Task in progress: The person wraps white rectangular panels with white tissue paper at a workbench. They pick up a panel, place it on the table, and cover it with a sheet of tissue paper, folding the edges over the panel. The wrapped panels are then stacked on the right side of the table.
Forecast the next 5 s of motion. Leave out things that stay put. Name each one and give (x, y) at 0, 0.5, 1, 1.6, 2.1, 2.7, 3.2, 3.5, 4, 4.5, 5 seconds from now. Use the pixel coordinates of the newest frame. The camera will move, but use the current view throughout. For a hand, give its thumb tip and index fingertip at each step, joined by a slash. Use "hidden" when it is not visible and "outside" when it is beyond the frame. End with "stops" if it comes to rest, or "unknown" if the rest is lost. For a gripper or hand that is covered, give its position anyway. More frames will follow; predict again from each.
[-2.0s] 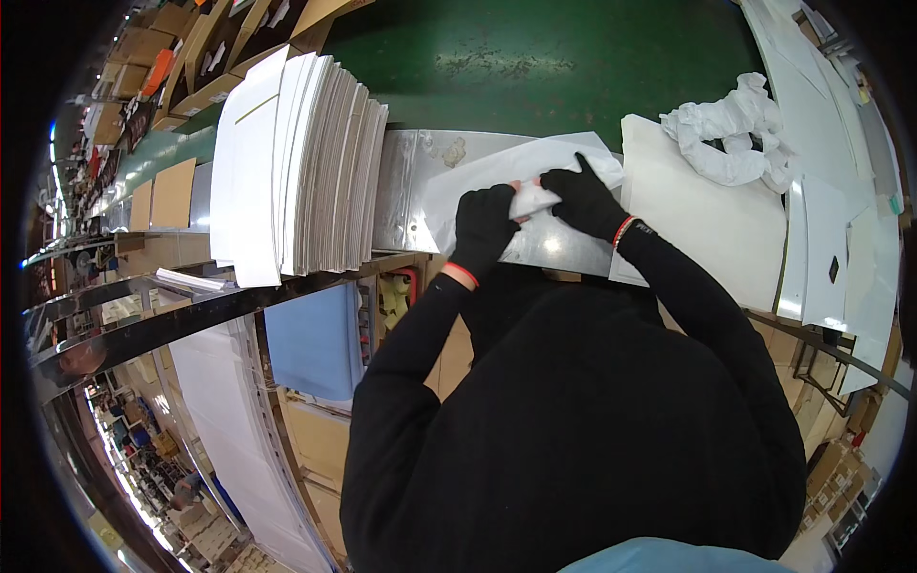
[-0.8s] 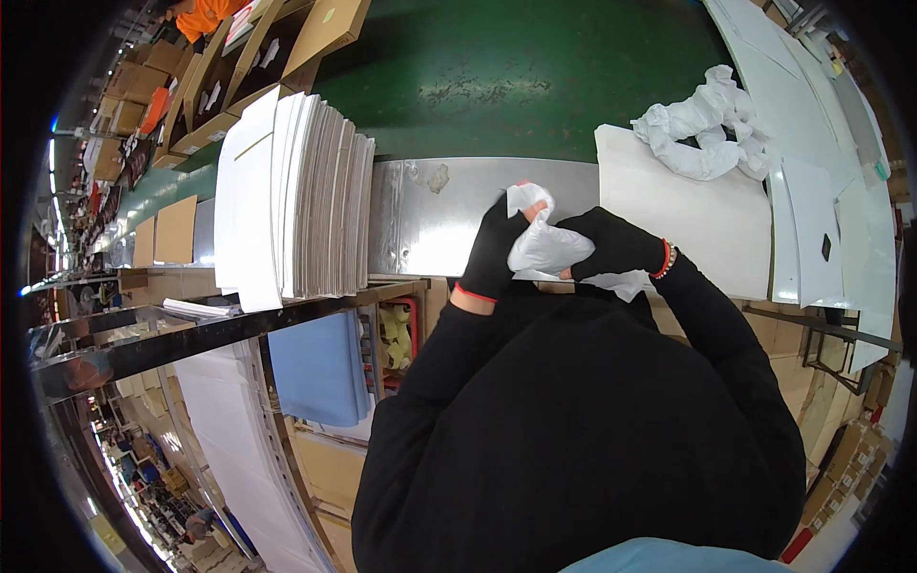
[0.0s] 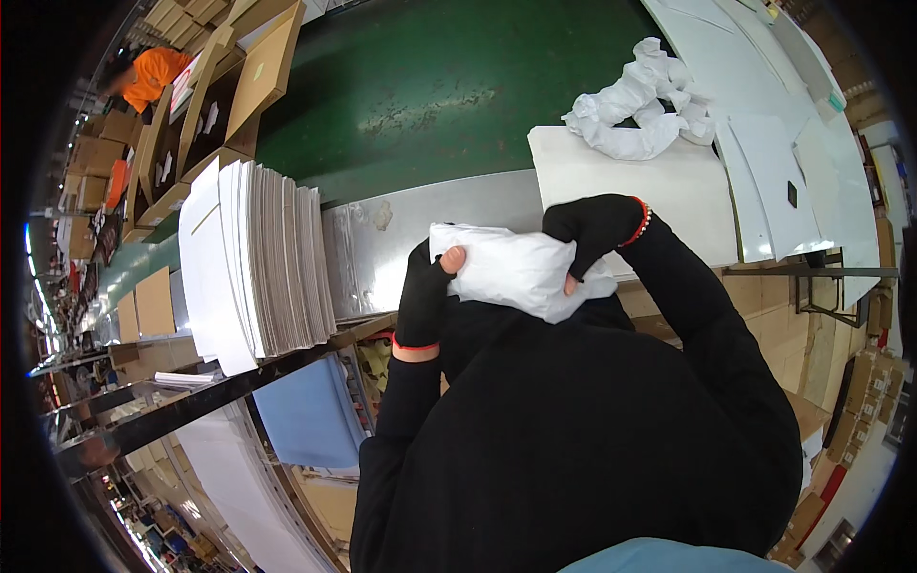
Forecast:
white tissue paper bundle: (513, 268) (501, 208) (478, 234) (521, 238) (498, 222) (557, 84) stops
small dark rectangular block: (792, 195) (792, 195) (792, 195) (792, 195) (792, 195) (792, 195) (792, 195) (792, 195) (790, 201) (804, 172) (801, 165)
bunch of white tissue sheets: (771, 186) (771, 186) (771, 186) (771, 186) (771, 186) (771, 186) (771, 186) (771, 186) (771, 186) (771, 186) (760, 168)
left hand: (454, 245)/(469, 234) (492, 244)/(480, 214) (423, 217)/(437, 211) (496, 201)/(499, 169) (463, 208)/(482, 178) (479, 256)/(458, 225) (475, 259)/(456, 227) (472, 266)/(450, 233) (464, 270)/(451, 231) (466, 270)/(447, 236) (456, 277)/(440, 239)
right hand: (564, 291)/(538, 268) (523, 226)/(516, 180) (493, 271)/(487, 240) (524, 151)/(485, 145) (515, 231)/(507, 212) (774, 209)/(785, 217) (774, 232)/(784, 244) (780, 207)/(789, 218) (779, 208)/(790, 218) (792, 191)/(802, 181) (781, 183)/(789, 187)

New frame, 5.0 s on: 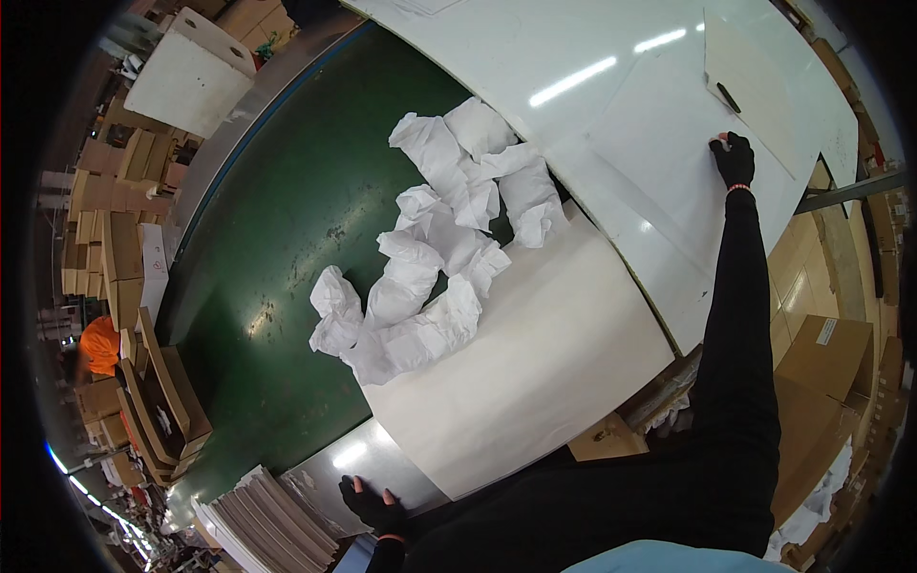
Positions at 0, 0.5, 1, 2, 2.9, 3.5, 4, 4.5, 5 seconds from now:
bunch of white tissue sheets: (671, 150) (682, 177) (655, 132) outside (347, 475) (354, 469) (355, 479) (356, 464) (356, 472)
left hand: (386, 495)/(354, 479) (385, 490)/(355, 477) (385, 485)/(354, 475) (305, 564)/(360, 544) (311, 496)/(307, 479) (312, 477)/(284, 471) (315, 495)/(304, 484) (310, 481)/(312, 473) (307, 477)/(296, 474)
right hand: (710, 138)/(722, 134) (752, 228)/(762, 233) (730, 206)/(731, 193) unknown

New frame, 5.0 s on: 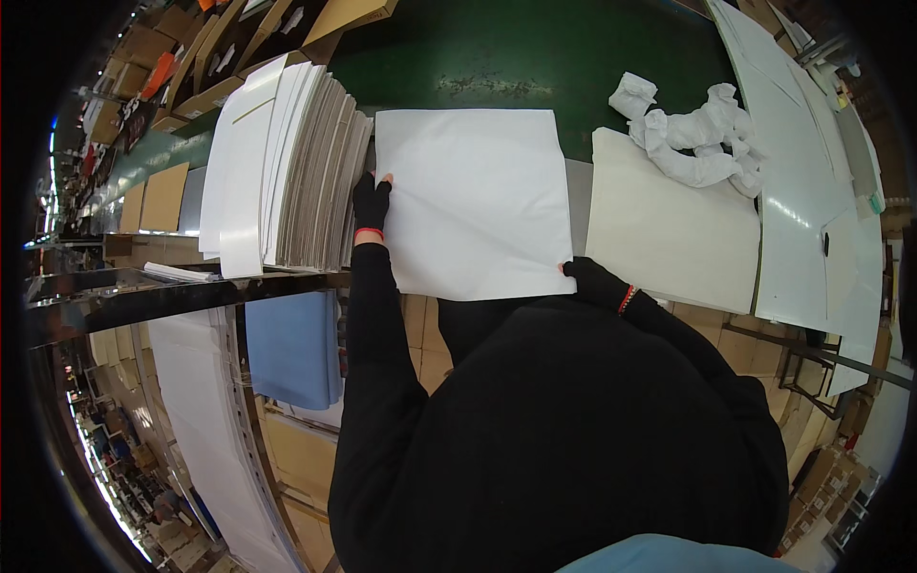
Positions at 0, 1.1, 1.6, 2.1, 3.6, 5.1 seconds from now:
small dark rectangular block: (825, 244) (825, 244) (825, 244) (825, 244) (825, 244) (802, 258)
bunch of white tissue sheets: (473, 203) (475, 174) (452, 65) (478, 192) (566, 166) (566, 166)
left hand: (392, 175)/(370, 169) (510, 240)/(509, 203) (365, 50)/(366, 39) (416, 244)/(426, 247) (578, 254)/(571, 218) (581, 209)/(597, 183)
right hand: (560, 284)/(558, 269) (557, 219)/(538, 230) (542, 148)/(486, 173) (551, 241)/(547, 239) (801, 248)/(812, 253) (786, 219)/(791, 250)

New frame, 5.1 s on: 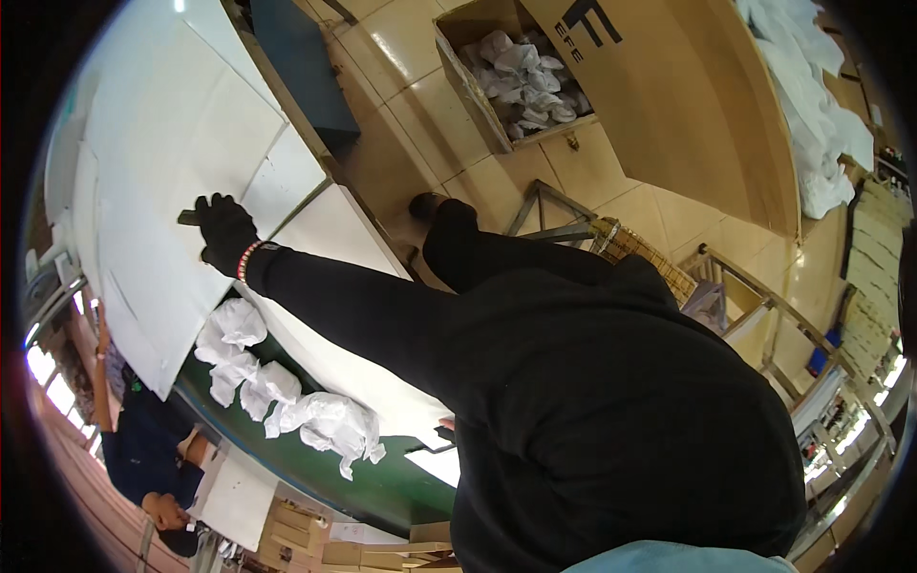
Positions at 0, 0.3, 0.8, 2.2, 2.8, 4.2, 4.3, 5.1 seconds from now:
small dark rectangular block: (191, 218) (328, 243) (654, 252) (483, 193) (433, 322) (127, 275) stops
left hand: (446, 405)/(417, 412) (457, 389)/(429, 397) (463, 383)/(433, 390) (493, 400)/(461, 411) (467, 452)/(448, 425) (505, 413)/(482, 430) (503, 414)/(481, 432) (497, 417)/(478, 432)
right hand: (201, 263)/(203, 205) (345, 266)/(334, 239) (643, 256)/(633, 267) (496, 190)/(504, 197) (465, 331)/(432, 332) (257, 203)/(207, 198) (288, 156)/(234, 151) (138, 201)/(144, 155)

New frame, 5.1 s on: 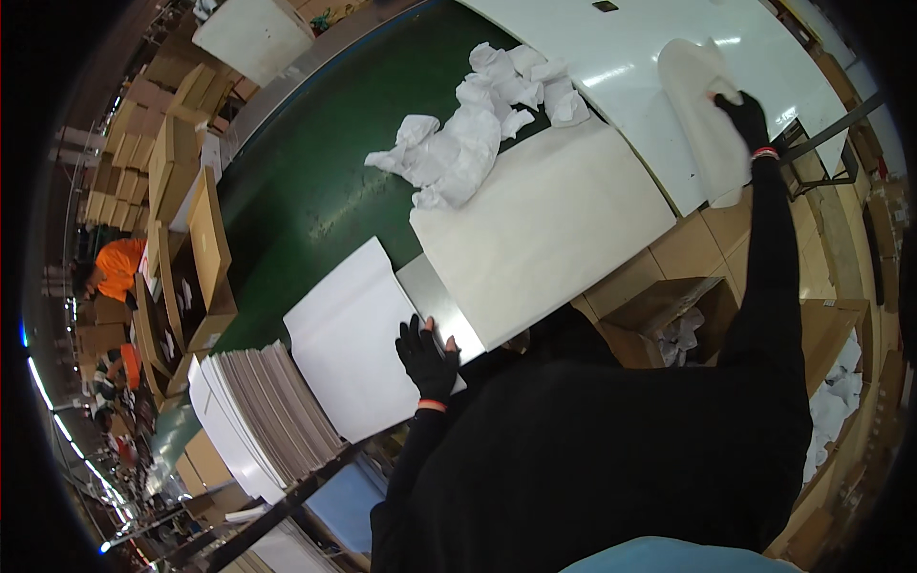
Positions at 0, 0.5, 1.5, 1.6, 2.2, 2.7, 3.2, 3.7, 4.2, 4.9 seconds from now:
cream paper sheet: (706, 117) (512, 233) (529, 232) (528, 239) (528, 239) (506, 250) (367, 308) (450, 317) (364, 336) (406, 327)
left hand: (449, 341)/(429, 322) (449, 282)/(488, 264) (448, 284)/(439, 279) (406, 302)/(396, 295) (416, 354)/(389, 341) (468, 321)/(417, 291) (310, 354)/(306, 348) (405, 365)/(367, 335) (403, 373)/(363, 347) (411, 353)/(386, 330)
right hand: (714, 93)/(728, 102) (517, 251)/(522, 207) (570, 235)/(579, 192) (563, 235)/(567, 195) (465, 152)/(463, 125) (544, 253)/(548, 245) (564, 266)/(558, 247) (396, 332)/(391, 337) (446, 367)/(436, 362) (456, 330)/(443, 312)

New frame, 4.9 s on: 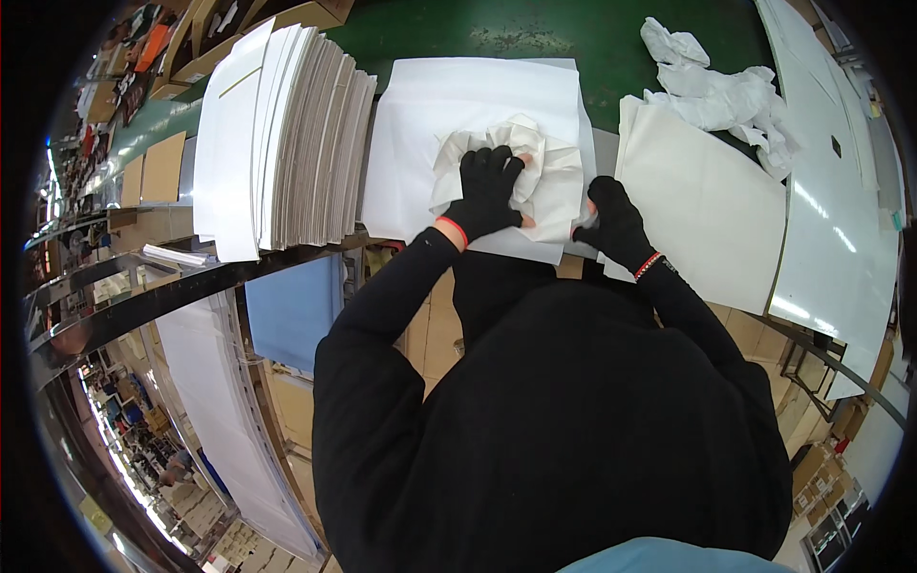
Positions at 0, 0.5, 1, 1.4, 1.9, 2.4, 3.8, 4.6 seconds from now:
single white tissue sheet: (552, 115) (555, 121) (531, 229) (506, 218) (512, 194) (503, 182) (558, 189) (603, 230)
left hand: (522, 200)/(526, 160) (520, 177)/(525, 167) (521, 230)/(515, 196) (504, 192)/(501, 182) (497, 212)/(476, 182) (489, 180)/(475, 154) (570, 159)/(550, 112) (611, 237)/(605, 189)
right hand: (583, 220)/(592, 196) (582, 229)/(585, 214) (567, 177)/(576, 182) (532, 242)/(518, 199) (542, 183)/(535, 157) (536, 206)/(511, 168) (585, 242)/(583, 196) (605, 259)/(600, 220)

